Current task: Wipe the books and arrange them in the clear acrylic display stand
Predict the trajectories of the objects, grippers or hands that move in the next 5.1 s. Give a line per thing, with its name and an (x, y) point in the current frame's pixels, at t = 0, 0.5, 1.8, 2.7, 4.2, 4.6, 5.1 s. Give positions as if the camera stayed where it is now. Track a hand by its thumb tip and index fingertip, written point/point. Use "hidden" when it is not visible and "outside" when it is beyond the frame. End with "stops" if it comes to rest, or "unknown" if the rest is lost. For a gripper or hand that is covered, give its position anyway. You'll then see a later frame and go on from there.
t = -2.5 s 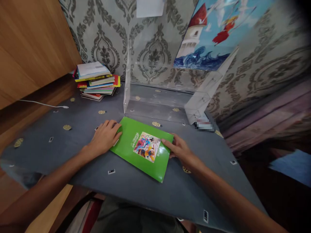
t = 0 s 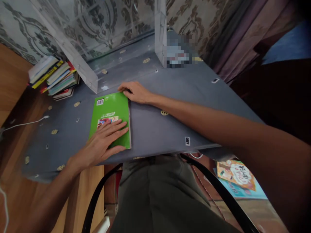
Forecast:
green Journey to the West book: (111, 119) (109, 120) (108, 123) (105, 125) (102, 108) (103, 112) (100, 118)
left hand: (124, 147)/(130, 130) (121, 148)/(124, 135) (115, 145)/(121, 136) (130, 151)/(126, 136) (118, 112)/(117, 108) (123, 116)/(118, 108) (100, 142)/(94, 129)
right hand: (125, 92)/(116, 92) (127, 93)/(118, 92) (128, 96)/(121, 97) (129, 128)/(121, 128) (128, 84)/(121, 89) (126, 90)/(124, 98) (116, 129)/(109, 130)

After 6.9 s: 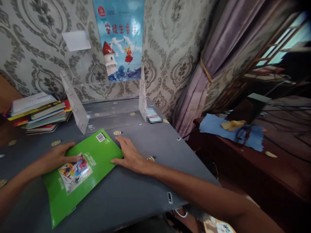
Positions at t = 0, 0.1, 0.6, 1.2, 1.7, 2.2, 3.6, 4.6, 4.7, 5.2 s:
green Journey to the West book: (83, 170) (85, 167) (116, 138) (113, 163) (109, 162) (110, 162) (109, 157) (108, 154) stops
left hand: (84, 149)/(78, 148) (85, 147)/(78, 148) (93, 134)/(89, 130) (95, 158)/(103, 154) (90, 151)/(100, 146) (109, 136)/(113, 133) (108, 198)/(117, 177) (129, 162)/(124, 153) (130, 160)/(125, 152) (130, 161)/(124, 150)
right hand: (111, 163)/(112, 139) (114, 159)/(116, 133) (135, 150)/(131, 145) (114, 200)/(113, 183) (119, 139)/(117, 133) (133, 128)/(127, 123) (132, 132)/(129, 130) (134, 138)/(129, 138) (134, 137)/(129, 137) (139, 142)/(133, 141)

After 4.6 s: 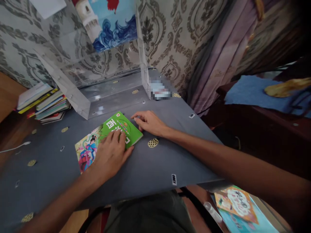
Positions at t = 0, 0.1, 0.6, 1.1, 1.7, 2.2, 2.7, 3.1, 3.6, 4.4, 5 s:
green Journey to the West book: (107, 139) (107, 139) (106, 140) (108, 146) (121, 147) (116, 146) (113, 148) (113, 149) (116, 136) (114, 132) (114, 147)
left hand: (130, 145)/(124, 137) (131, 144)/(125, 136) (131, 144)/(125, 134) (104, 134)/(107, 126) (103, 130)/(104, 122) (102, 131)/(104, 122) (95, 135)/(88, 124) (92, 135)/(96, 132) (87, 123)/(94, 121) (90, 113)/(100, 111) (99, 123)/(96, 117)
right hand: (134, 120)/(129, 120) (135, 119)/(129, 119) (137, 125)/(131, 125) (140, 143)/(136, 143) (118, 124)/(116, 118) (127, 153)/(123, 138) (131, 157)/(124, 143) (134, 155)/(126, 136) (127, 121)/(128, 120) (121, 113)/(121, 120) (130, 116)/(124, 125)

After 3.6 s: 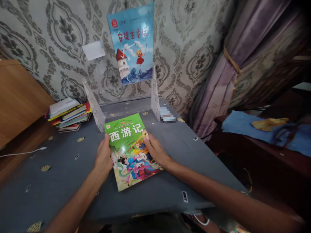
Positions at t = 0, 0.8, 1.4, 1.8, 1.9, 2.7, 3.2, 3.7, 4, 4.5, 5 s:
green Journey to the West book: (131, 149) (131, 145) (128, 159) (130, 154) (131, 153) (122, 158) (120, 156) (119, 155) (118, 156) (118, 156) (116, 155)
left hand: (108, 135)/(114, 134) (112, 126)/(119, 125) (117, 136)/(114, 131) (147, 150)/(140, 133) (147, 150)/(141, 131) (136, 159)/(142, 142) (139, 152)/(138, 148) (143, 152)/(146, 144) (145, 152)/(147, 143) (116, 192)/(123, 164) (124, 185)/(131, 178)
right hand: (143, 137)/(141, 136) (144, 129)/(139, 135) (145, 133)/(138, 140) (148, 134)/(137, 136) (147, 133)/(138, 137) (146, 137)/(147, 140) (153, 136)/(148, 131) (152, 141)/(145, 135) (150, 142)/(146, 140) (142, 149)/(139, 141) (135, 158)/(129, 151)

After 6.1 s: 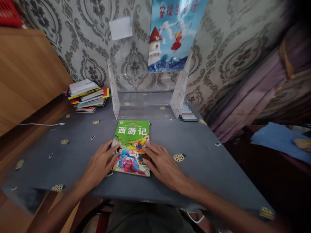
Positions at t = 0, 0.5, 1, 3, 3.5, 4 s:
green Journey to the West book: (131, 146) (132, 149) (137, 139) (182, 8) (179, 32) (170, 51)
left hand: (116, 154)/(119, 145) (118, 128)/(115, 128) (127, 118)/(133, 122) (155, 23)/(151, 12) (159, 39)/(159, 27) (155, 53)/(154, 48)
right hand: (144, 160)/(140, 149) (139, 139)/(140, 129) (147, 134)/(148, 122) unknown

